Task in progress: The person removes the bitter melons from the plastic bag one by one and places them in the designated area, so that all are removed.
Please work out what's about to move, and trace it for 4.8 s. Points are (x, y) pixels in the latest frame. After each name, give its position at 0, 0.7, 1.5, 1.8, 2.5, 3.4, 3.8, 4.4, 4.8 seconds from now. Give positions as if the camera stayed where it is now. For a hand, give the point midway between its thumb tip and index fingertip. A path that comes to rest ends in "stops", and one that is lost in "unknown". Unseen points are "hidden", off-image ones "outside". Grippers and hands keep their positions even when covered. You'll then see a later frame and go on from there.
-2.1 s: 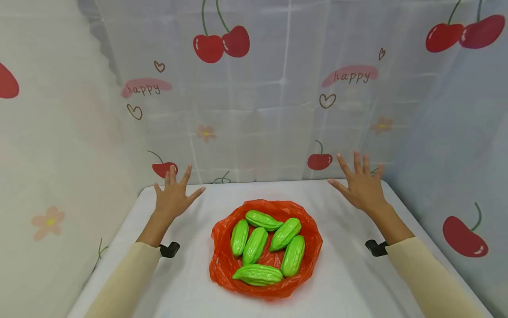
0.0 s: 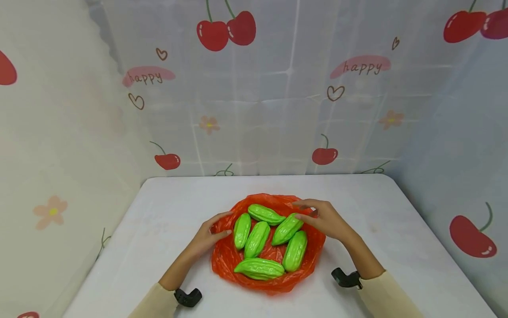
green bitter melon: (287, 229) (287, 229) (287, 228) (286, 229) (287, 228) (289, 224) (290, 221) (292, 218) (294, 216)

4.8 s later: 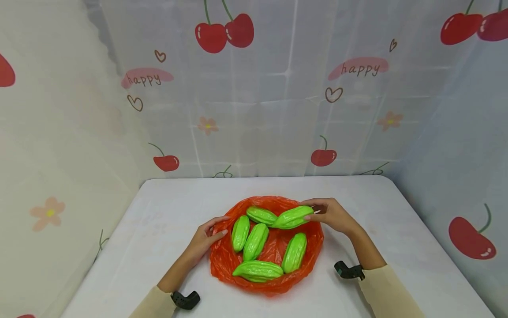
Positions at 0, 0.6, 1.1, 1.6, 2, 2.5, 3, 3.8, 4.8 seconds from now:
green bitter melon: (293, 217) (299, 213) (301, 212) (306, 210) (309, 207) (315, 204) (323, 200) (331, 199) (338, 204)
right hand: (304, 211) (310, 207) (313, 206) (317, 204) (321, 202) (326, 199) (335, 196) (345, 197) (350, 201)

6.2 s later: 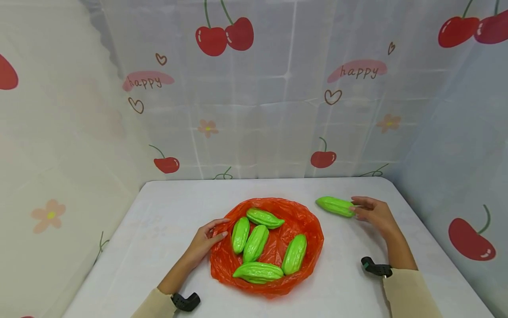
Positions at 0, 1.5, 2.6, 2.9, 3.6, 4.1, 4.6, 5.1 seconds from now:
right hand: (354, 202) (323, 197) (299, 228) (298, 232) (300, 237) (302, 241) (304, 244) (307, 240)

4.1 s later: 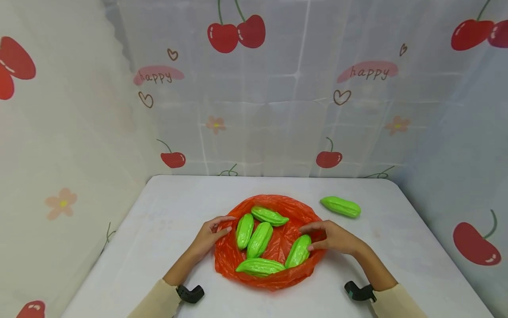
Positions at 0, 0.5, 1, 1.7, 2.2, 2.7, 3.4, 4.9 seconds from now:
green bitter melon: (298, 252) (299, 251) (301, 249) (319, 229) (334, 221) (343, 218) (352, 222) (356, 223)
right hand: (306, 240) (307, 242) (311, 238) (330, 222) (345, 215) (356, 213) (363, 218) (367, 217)

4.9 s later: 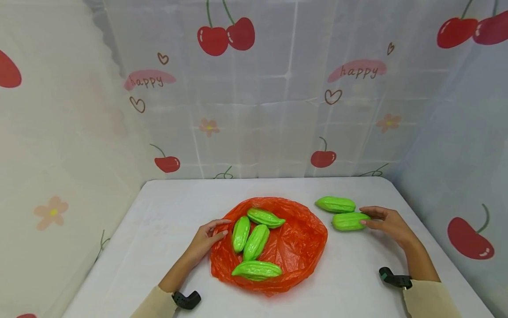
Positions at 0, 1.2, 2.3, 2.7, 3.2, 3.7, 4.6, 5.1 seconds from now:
right hand: (362, 216) (364, 203) (314, 225) (294, 250) (274, 260) (264, 267) (264, 273) (265, 273)

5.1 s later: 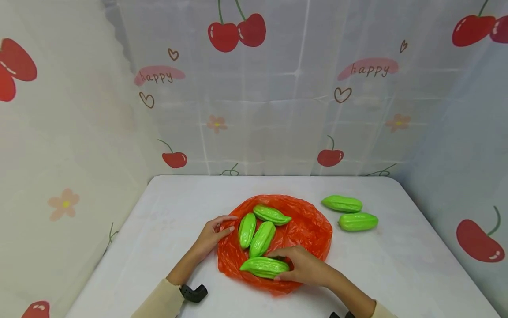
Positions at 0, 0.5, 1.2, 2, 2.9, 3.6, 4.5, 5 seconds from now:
green bitter melon: (265, 268) (267, 263) (268, 259) (271, 253) (281, 237) (295, 223) (314, 210) (323, 206)
right hand: (271, 269) (272, 264) (275, 261) (278, 255) (289, 241) (303, 227) (322, 214) (330, 210)

